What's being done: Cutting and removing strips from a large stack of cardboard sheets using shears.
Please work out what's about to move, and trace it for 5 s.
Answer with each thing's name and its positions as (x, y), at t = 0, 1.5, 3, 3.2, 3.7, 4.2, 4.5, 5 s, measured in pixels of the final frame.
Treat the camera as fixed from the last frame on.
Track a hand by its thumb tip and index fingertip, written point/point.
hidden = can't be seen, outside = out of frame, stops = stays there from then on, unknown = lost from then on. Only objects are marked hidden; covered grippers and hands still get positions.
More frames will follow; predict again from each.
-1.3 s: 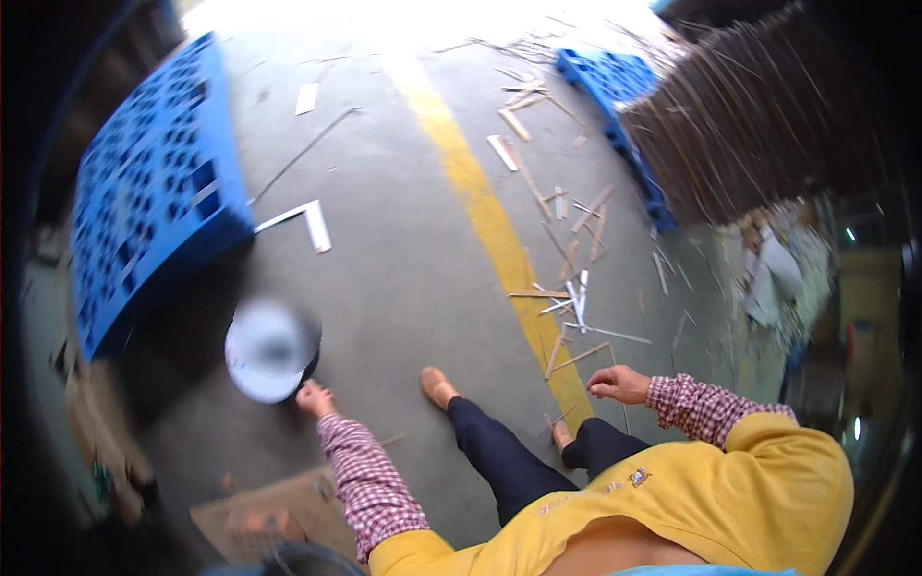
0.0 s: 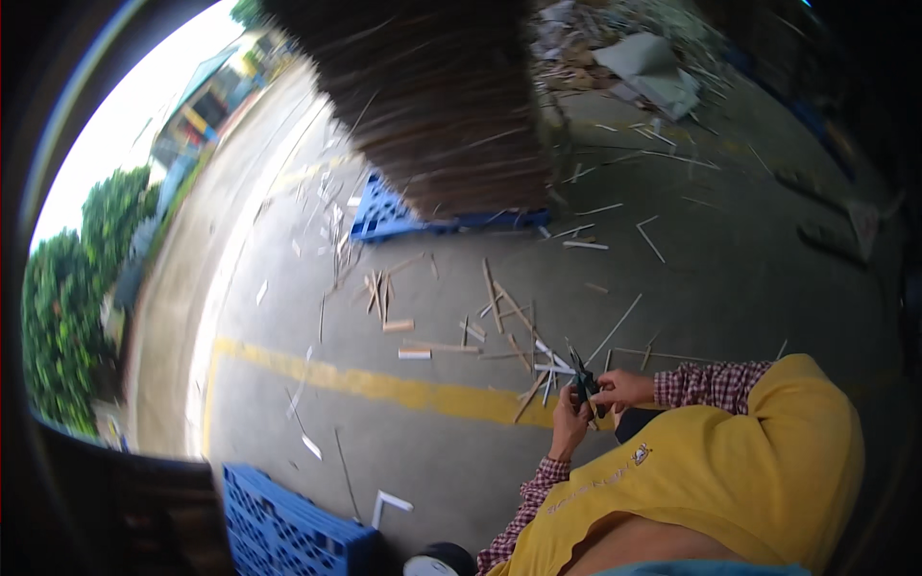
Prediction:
dark-handled shears: (582, 383) (659, 64) outside outside outside outside outside outside
left hand: (588, 404)/(581, 391) (647, 82)/(641, 80) (545, 10)/(531, 7) (545, 12)/(534, 8) outside (561, 21)/(556, 23) (559, 13)/(548, 12) outside
right hand: (596, 402)/(597, 399) (664, 70)/(660, 72) outside/(582, 3) outside outside/(557, 2) outside outside outside

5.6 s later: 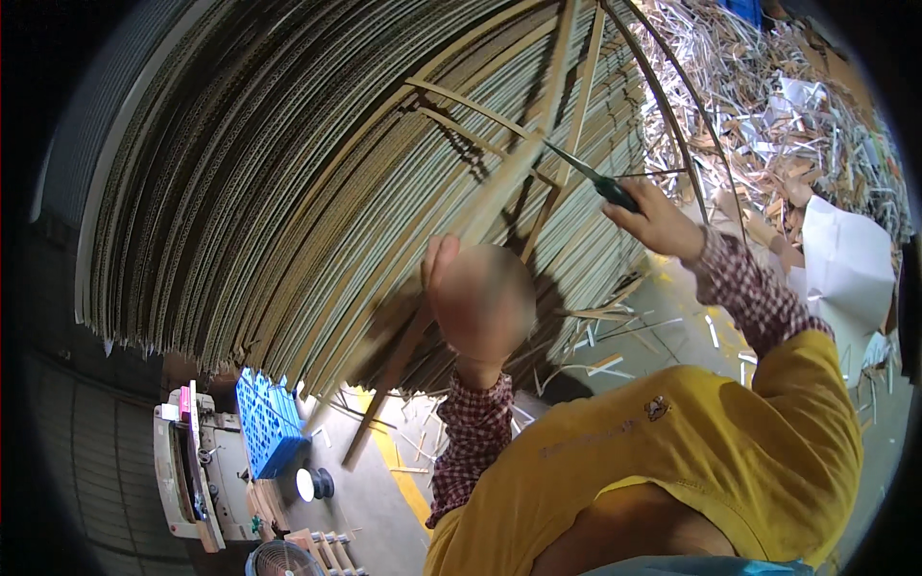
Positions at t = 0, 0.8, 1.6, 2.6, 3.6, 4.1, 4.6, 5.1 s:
dark-handled shears: (602, 184) (461, 76) (538, 121) (433, 74) (421, 62) (640, 207) (621, 97) (520, 61)
bunch of long cardboard strips: (545, 144) (596, 174) (596, 174) (596, 174) (596, 174) (600, 170) (623, 174) (631, 167)
left hand: (510, 285)/(476, 249) (544, 258)/(538, 235) (548, 250)/(533, 216) (496, 264)/(492, 247) (486, 254)/(484, 235) (517, 259)/(491, 227) (433, 65)/(399, 18) (672, 204)/(654, 160)
right hand: (606, 206)/(627, 209) (466, 99)/(485, 114) (568, 161)/(576, 155) (440, 100)/(464, 110) (424, 86)/(451, 99) (631, 220)/(641, 226) (643, 144)/(627, 134) (537, 96)/(550, 97)

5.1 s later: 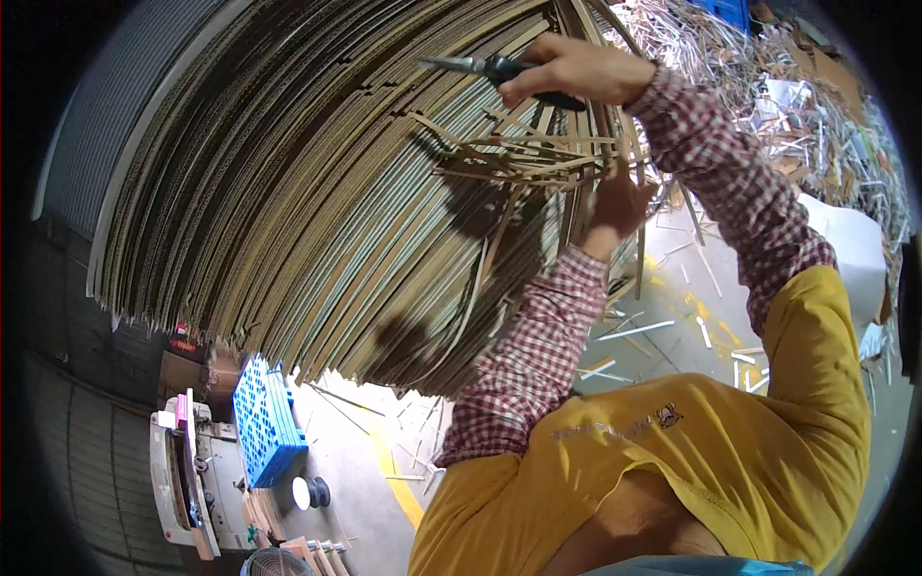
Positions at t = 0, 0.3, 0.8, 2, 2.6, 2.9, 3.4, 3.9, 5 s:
dark-handled shears: (493, 68) (468, 89) (657, 181) (511, 136) (590, 179) (589, 199) (421, 99) (401, 77) (380, 48)
bunch of long cardboard strips: (599, 158) (594, 174) (601, 164) (580, 165) stops
left hand: (644, 193)/(625, 154) (624, 213)/(614, 181) (535, 218)/(516, 179) (440, 218)/(422, 200) (390, 255)/(380, 238) (346, 212)/(327, 194) (339, 238)/(324, 219) (333, 212)/(319, 193) (385, 242)/(372, 223)
right hand: (506, 96)/(521, 98) (467, 106)/(487, 117) (652, 198)/(657, 200) (525, 158)/(537, 159) (583, 188)/(603, 209) (603, 219)/(614, 225) (427, 120)/(457, 144) (396, 83)/(421, 107) (384, 64)/(406, 75)

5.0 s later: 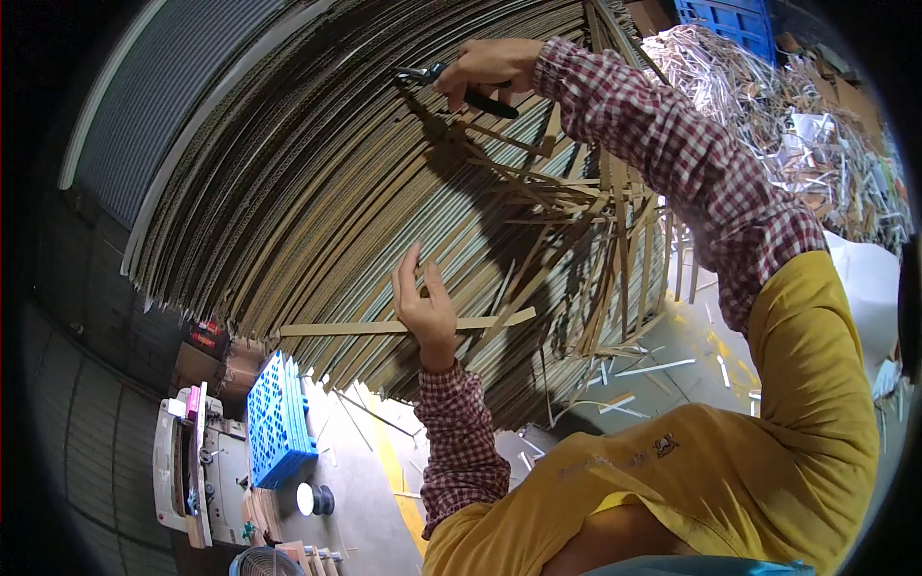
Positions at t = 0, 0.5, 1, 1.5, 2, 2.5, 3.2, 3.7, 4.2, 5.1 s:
dark-handled shears: (435, 76) (647, 248) (486, 72) (481, 113) (654, 215) (460, 102) (443, 69) (575, 150) (513, 48) (672, 178)
bunch of long cardboard strips: (612, 199) (612, 199) (632, 197) (620, 195) (620, 195) (620, 195) (620, 195) (620, 195) (620, 195) (618, 165)
left hand: (428, 263)/(417, 243) (444, 192)/(416, 166) (636, 217)/(618, 171) (592, 238)/(585, 212) (535, 222)/(523, 195) (508, 238)/(487, 207) (496, 207)/(480, 186) (375, 95)/(349, 72) (535, 176)/(530, 168) (436, 126)/(416, 100)
right hand: (439, 92)/(458, 105) (657, 260)/(663, 264) (492, 99)/(508, 102) (486, 139)/(506, 148) (658, 227)/(655, 223) (468, 127)/(496, 140) (452, 86)/(475, 104) (596, 177)/(599, 179) (522, 76)/(534, 92) (668, 195)/(674, 197)

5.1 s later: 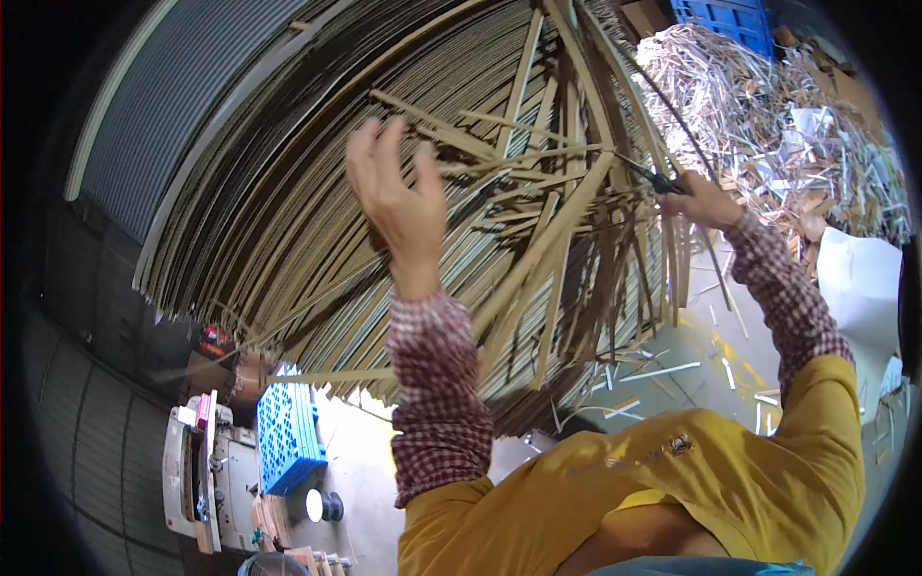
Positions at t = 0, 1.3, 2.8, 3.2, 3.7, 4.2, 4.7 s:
dark-handled shears: (660, 183) (576, 165) (623, 186) (705, 203) (396, 47) (415, 86) (690, 176)
bunch of long cardboard strips: (605, 173) (581, 168) (584, 168) (624, 172) (616, 187) (587, 159) (587, 159)
white cardboard strip: hidden hidden (258, 67) (310, 46) (624, 267) (644, 304) (644, 304)
left hand: (419, 148)/(398, 124) (453, 192)/(440, 166) (286, 84)/(249, 56) (322, 52)/(328, 36) (614, 171)/(604, 152) (431, 155)/(410, 128) (179, 104)/(169, 106)
right hand: (655, 201)/(663, 202) (570, 174)/(588, 183) (611, 200)/(621, 209) (709, 226)/(701, 215) (397, 72)/(421, 81) (420, 112)/(452, 124) (705, 204)/(686, 191)

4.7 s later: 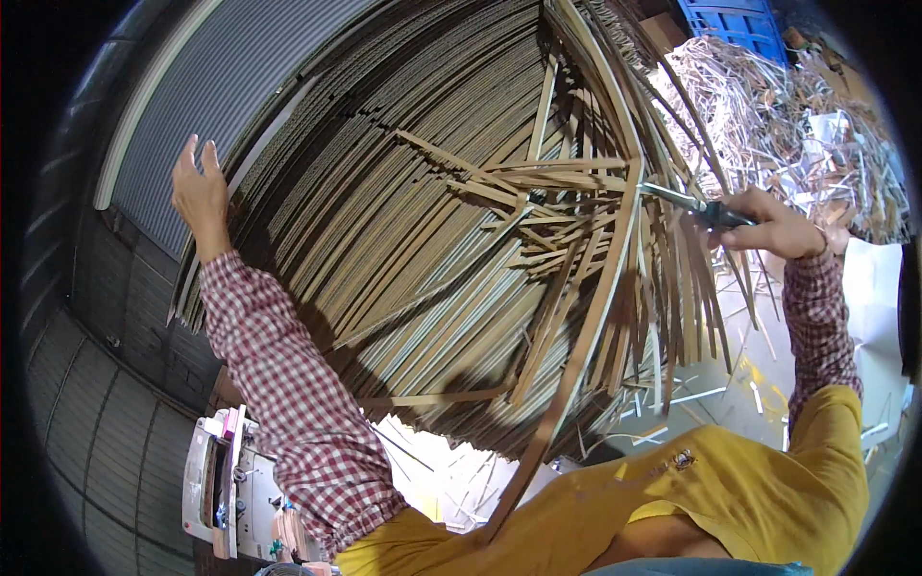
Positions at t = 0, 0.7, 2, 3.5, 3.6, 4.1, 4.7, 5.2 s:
dark-handled shears: (709, 212) (401, 102) (378, 61) (485, 51) (410, 52) (440, 97) (680, 156) (364, 53)
left hand: (210, 142)/(199, 141) (221, 144)/(221, 157) (235, 140)/(226, 151) (262, 126)/(254, 110) (262, 127)/(254, 110) (262, 125)/(255, 107) (266, 126)/(258, 105) (267, 126)/(264, 105)
right hand: (723, 241)/(706, 226) (408, 120)/(441, 131) (376, 60)/(404, 77) (515, 78)/(540, 76) (415, 76)/(447, 78) (451, 118)/(487, 133) (692, 184)/(672, 169) (361, 65)/(380, 67)

